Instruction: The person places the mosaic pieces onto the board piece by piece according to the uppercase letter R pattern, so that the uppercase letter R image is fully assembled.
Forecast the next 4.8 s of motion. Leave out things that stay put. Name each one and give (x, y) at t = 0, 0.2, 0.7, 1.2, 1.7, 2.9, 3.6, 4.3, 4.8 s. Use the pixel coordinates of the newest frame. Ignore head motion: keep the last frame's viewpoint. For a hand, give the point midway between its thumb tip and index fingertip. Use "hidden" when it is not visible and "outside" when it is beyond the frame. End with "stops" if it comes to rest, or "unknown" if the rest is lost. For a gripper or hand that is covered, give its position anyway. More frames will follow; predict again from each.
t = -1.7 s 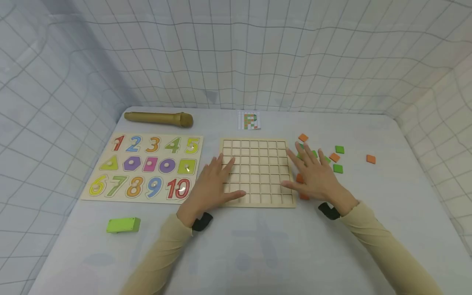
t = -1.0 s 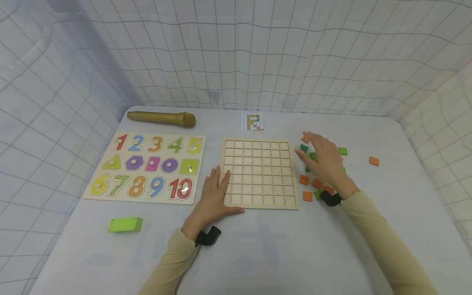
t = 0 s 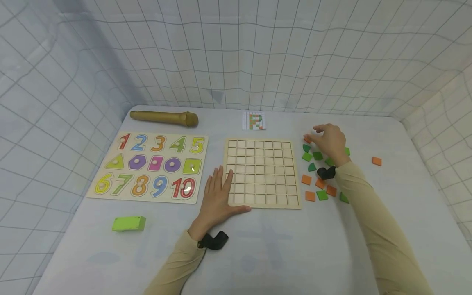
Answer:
orange square tile: (308, 139) (308, 139) (308, 139) (306, 135) (272, 134) (250, 150) stops
right hand: (303, 133) (302, 135) (300, 139) (297, 136) (265, 136) (242, 151) (244, 150) (283, 130) (305, 139)

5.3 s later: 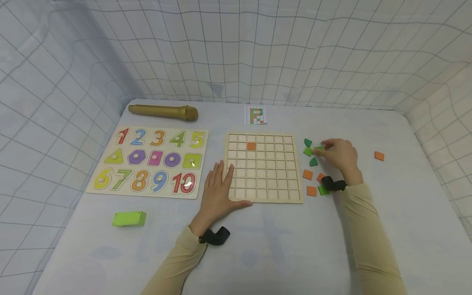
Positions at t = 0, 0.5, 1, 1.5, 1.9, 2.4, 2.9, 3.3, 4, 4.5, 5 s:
green square tile: (319, 149) (319, 149) (320, 148) (310, 139) (270, 143) (253, 152) stops
right hand: (311, 148) (314, 150) (313, 150) (302, 141) (264, 145) (246, 152) (244, 153) (244, 154) (245, 154) (269, 142) (297, 152)

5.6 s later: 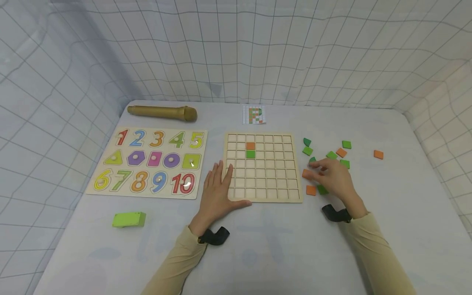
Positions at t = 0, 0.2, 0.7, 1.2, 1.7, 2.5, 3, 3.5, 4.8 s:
orange square tile: (307, 174) (307, 174) (307, 173) (307, 172) (276, 157) (252, 160) stops
right hand: (299, 171) (300, 173) (300, 175) (299, 173) (269, 159) (243, 162) (243, 162) (243, 163) (293, 133)

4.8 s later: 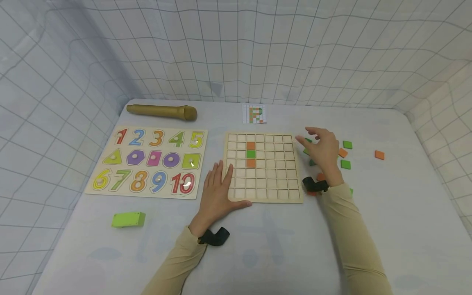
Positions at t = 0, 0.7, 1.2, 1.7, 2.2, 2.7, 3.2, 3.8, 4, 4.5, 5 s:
green square tile: (307, 152) (307, 152) (308, 150) (306, 151) (269, 163) (251, 172) stops
right hand: (293, 133) (302, 147) (302, 150) (298, 152) (263, 165) (244, 172) (243, 171) (252, 170) (267, 160) (317, 136) (336, 146)

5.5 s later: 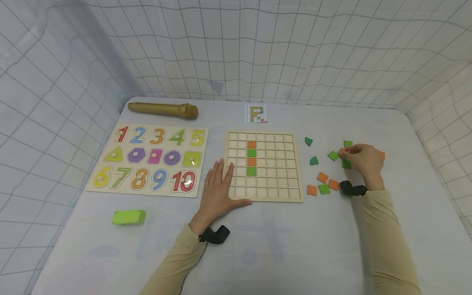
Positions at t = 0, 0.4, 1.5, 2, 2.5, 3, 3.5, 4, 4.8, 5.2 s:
orange square tile: (343, 152) (344, 152) (272, 166) (253, 179) stops
right hand: (335, 153) (337, 153) (266, 169) (244, 180) (244, 180) (245, 182) (248, 180) (283, 151) (326, 148) (326, 156)

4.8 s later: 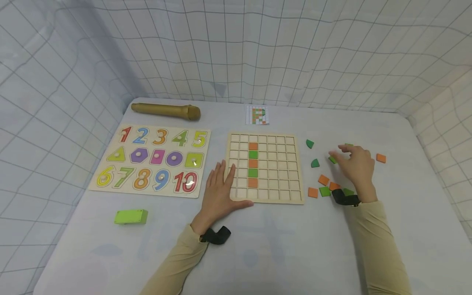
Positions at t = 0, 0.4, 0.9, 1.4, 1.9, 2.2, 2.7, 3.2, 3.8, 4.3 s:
green square tile: (333, 159) (334, 158) (334, 157) (316, 157) (271, 175) (257, 187) (252, 192) stops
right hand: (327, 151) (327, 158) (327, 160) (310, 159) (267, 177) (251, 188) (245, 192) (247, 192) (250, 191) (301, 154)

